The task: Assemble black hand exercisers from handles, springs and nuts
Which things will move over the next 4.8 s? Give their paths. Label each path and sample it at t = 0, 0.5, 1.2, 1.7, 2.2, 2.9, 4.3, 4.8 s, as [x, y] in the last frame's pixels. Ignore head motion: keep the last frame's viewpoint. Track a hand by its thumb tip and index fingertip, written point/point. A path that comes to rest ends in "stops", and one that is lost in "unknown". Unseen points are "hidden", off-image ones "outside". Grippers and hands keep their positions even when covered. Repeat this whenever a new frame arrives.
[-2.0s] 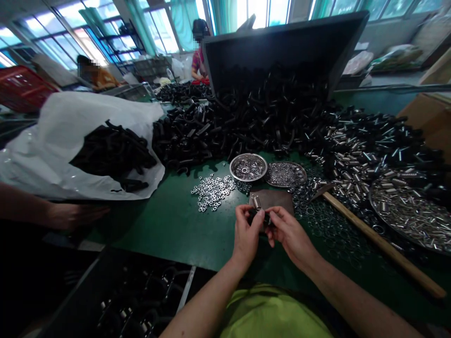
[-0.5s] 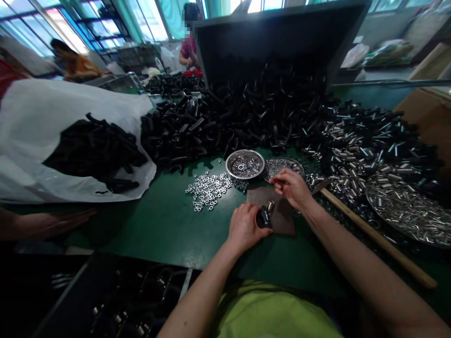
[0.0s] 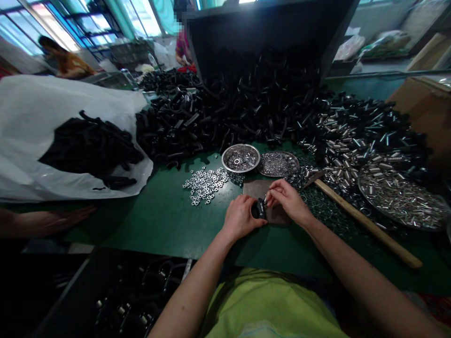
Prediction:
black exerciser handle with spring: [260, 209] [259, 211] [261, 209] [248, 207] [253, 212] [261, 211] [260, 206] [266, 200]
wooden-handled hammer: [361, 218] [361, 218] [361, 218] [361, 218] [361, 218] [361, 218] [337, 221] [372, 217]
left hand: [265, 223]/[259, 203] [266, 223]/[258, 205] [266, 222]/[263, 199] [241, 192]/[248, 196] [243, 199]/[252, 203] [268, 220]/[263, 200] [267, 219]/[256, 203] [274, 208]/[265, 196]
right hand: [270, 190]/[270, 189] [261, 202]/[260, 206] [264, 165]/[264, 167] [275, 184]/[274, 182] [262, 202]/[263, 204] [271, 201]/[264, 197] [308, 203]/[302, 188] [275, 198]/[269, 186]

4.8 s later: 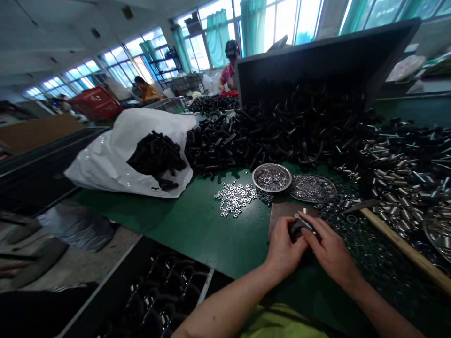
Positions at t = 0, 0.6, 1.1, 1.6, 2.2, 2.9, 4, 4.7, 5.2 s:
black exerciser handle with spring: [299, 226] [311, 250] [299, 245] [304, 248] [304, 254] [295, 246] stops
black hooked exerciser handle: hidden hidden [253, 217] [280, 237] [279, 248] [272, 245] [276, 237] stops
left hand: [308, 238]/[298, 222] [213, 161]/[210, 162] [270, 225]/[265, 212] [317, 262]/[296, 235] [300, 260]/[292, 219] [299, 262]/[283, 222] [267, 184]/[266, 183] [267, 177]/[264, 179] [284, 223]/[283, 224]
right hand: [310, 227]/[303, 212] [301, 226]/[300, 229] [305, 224]/[298, 225] [308, 243]/[302, 249] [307, 233]/[294, 246] [290, 237]/[291, 244] unknown

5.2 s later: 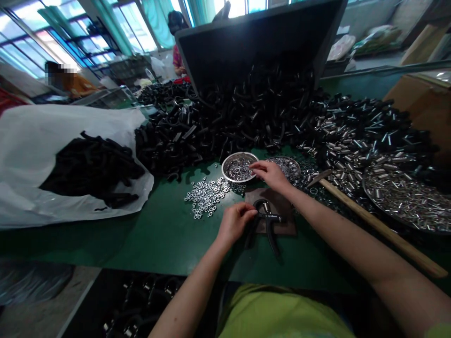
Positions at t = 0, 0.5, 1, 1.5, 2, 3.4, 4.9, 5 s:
black exerciser handle with spring: [270, 228] [271, 227] [270, 228] [272, 230] [271, 230] [259, 220] [257, 221] [257, 224]
black hooked exerciser handle: [253, 223] [253, 221] [253, 221] [258, 208] [257, 216] [274, 229] stops
wooden-handled hammer: [376, 223] [376, 223] [376, 223] [363, 218] [321, 230] [369, 222] stops
left hand: [256, 211]/[256, 212] [261, 211]/[259, 213] [265, 212]/[261, 214] [266, 215]/[262, 215] [264, 222]/[261, 214] [270, 174]/[271, 178] [264, 214]/[262, 214] [269, 217]/[267, 215]
right hand: [254, 171]/[250, 167] [265, 197]/[265, 200] [297, 194]/[295, 187] [333, 193]/[328, 179] [298, 219]/[284, 201] [280, 172]/[280, 174] [271, 200]/[269, 200] [271, 200]/[270, 200]

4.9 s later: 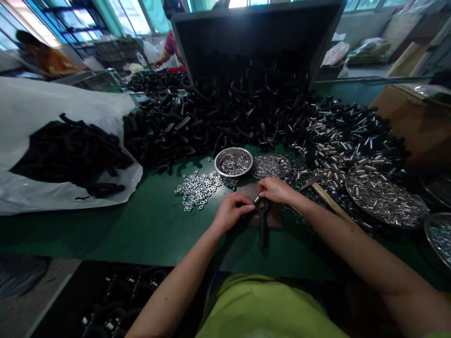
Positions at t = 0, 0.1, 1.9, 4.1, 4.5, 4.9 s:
black exerciser handle with spring: [247, 215] [247, 218] hidden [214, 215] [136, 230] [140, 227]
black hooked exerciser handle: [264, 222] [264, 221] hidden [223, 215] [155, 232] hidden
wooden-handled hammer: [349, 220] [349, 220] [316, 216] hidden hidden hidden
right hand: [261, 195]/[260, 195] [262, 195]/[260, 195] [293, 202]/[278, 183] unknown

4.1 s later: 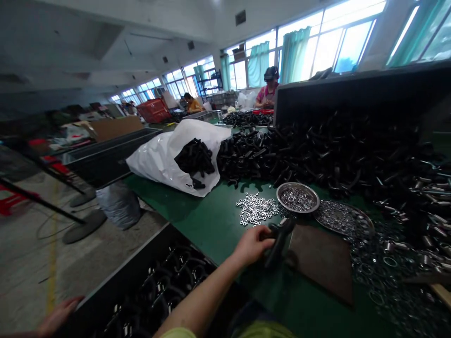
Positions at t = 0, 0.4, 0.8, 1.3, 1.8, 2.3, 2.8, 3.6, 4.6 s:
black exerciser handle with spring: [273, 239] [209, 221] stops
black hooked exerciser handle: [280, 244] [217, 229] hidden hidden hidden hidden [219, 228] stops
black exerciser handle: hidden hidden hidden hidden hidden [273, 179] [253, 223] [285, 257] [314, 286]
left hand: [273, 242]/[271, 238] [214, 219]/[213, 217] [282, 181]/[280, 176] [284, 177]/[286, 171] [299, 173]/[297, 174] [273, 175]/[277, 175] [255, 227]/[256, 222] [302, 256]/[295, 248] [340, 289]/[329, 281]

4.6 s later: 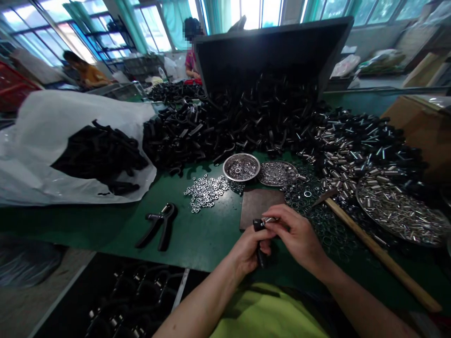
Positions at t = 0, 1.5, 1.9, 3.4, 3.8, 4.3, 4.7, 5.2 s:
black exerciser handle: [259, 240] [256, 223] [260, 229] [242, 229] [245, 232] [248, 228] [252, 223] [255, 216]
silver coil spring: [268, 221] [256, 214] [259, 214] [235, 206] [241, 208] [243, 205] [247, 205] [261, 206]
adjusting screw with black knob: hidden hidden hidden [279, 194] [254, 221] [259, 221] [260, 219] [258, 216]
left hand: [276, 233]/[269, 230] [261, 217]/[268, 229] [265, 221]/[270, 232] [239, 208]/[243, 217] [246, 213]/[249, 221] [249, 212]/[252, 221] [253, 212]/[251, 213] [265, 225]/[255, 209]

